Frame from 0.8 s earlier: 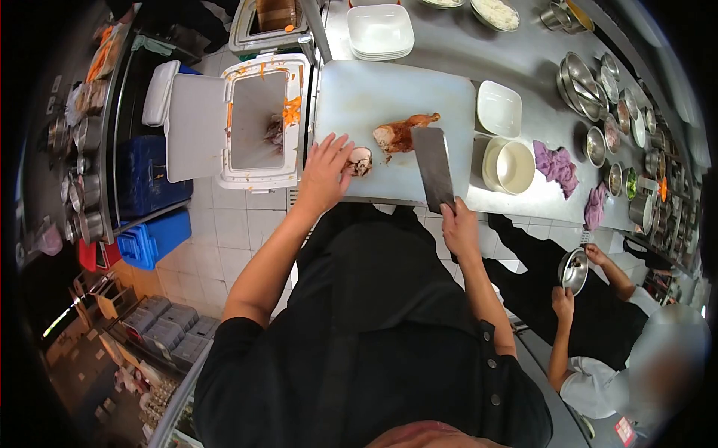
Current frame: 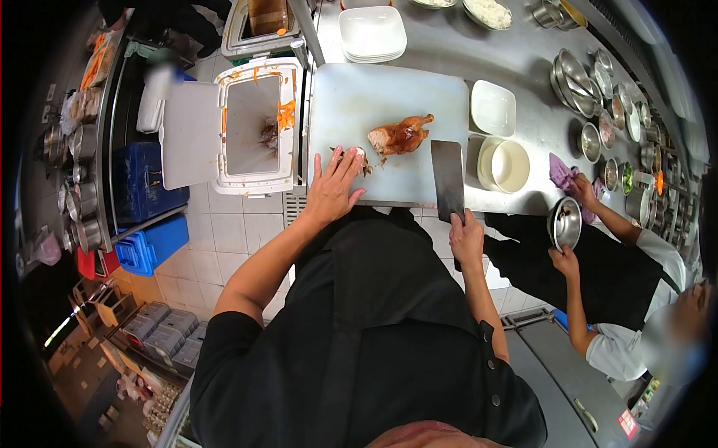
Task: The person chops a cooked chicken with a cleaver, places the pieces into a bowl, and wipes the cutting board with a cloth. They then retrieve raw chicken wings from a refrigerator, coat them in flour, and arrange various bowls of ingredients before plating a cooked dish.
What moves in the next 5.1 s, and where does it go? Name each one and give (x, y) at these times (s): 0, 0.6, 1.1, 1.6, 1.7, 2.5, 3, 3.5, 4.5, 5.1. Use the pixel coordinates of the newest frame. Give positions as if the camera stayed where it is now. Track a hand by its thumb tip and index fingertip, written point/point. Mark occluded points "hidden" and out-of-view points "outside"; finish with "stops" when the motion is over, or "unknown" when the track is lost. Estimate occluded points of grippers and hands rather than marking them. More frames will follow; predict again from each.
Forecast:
steel cleaver with dark handle: (449, 184) (448, 179) (437, 165) (413, 172) (425, 169) (582, 141) (599, 146) (618, 107) (604, 87) (589, 139)
roasted chicken leg quarter: (401, 136) (401, 136) (402, 130) (408, 118) (423, 113) (575, 97) (606, 111) hidden hidden hidden
small cut piece of roasted chicken: (356, 160) (376, 147) (400, 146) (412, 135) (432, 130) (621, 89) (637, 126) hidden hidden hidden
left hand: (362, 188)/(360, 155) (369, 153)/(378, 128) (417, 153)/(397, 116) (429, 141)/(419, 110) (448, 137)/(442, 104) (625, 98)/(624, 84) (638, 134)/(644, 116) (596, 162)/(599, 143) (542, 218)/(535, 209) (543, 212)/(539, 204)
right hand: (453, 213)/(458, 219) (458, 207)/(458, 216) (451, 190)/(447, 195) (430, 185)/(429, 189) (443, 184)/(441, 188) (605, 156)/(600, 158) (619, 159)/(615, 162) (634, 120)/(631, 121) (620, 86)/(619, 84) (618, 173)/(614, 170)

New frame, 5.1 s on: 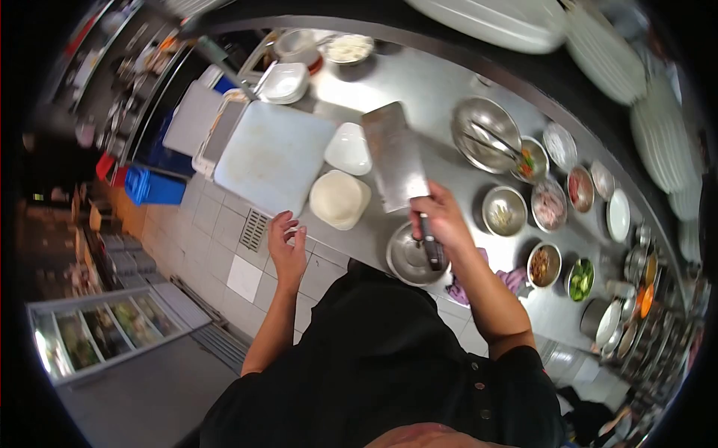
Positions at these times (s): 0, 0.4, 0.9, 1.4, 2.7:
steel cleaver with dark handle: (397, 162) (283, 143) (276, 144) stops
small shallow steel bowl with pinkish contents: (602, 180) (602, 180) (602, 180) (602, 180) (610, 223)
left hand: (301, 226)/(291, 212) (249, 248)/(238, 239) (242, 215)/(235, 206) (309, 189)/(298, 171) (566, 239)/(575, 223)
right hand: (412, 196)/(407, 192) (267, 175)/(271, 151) (296, 187)/(297, 176) (577, 223)/(577, 222) (624, 226)/(622, 224)

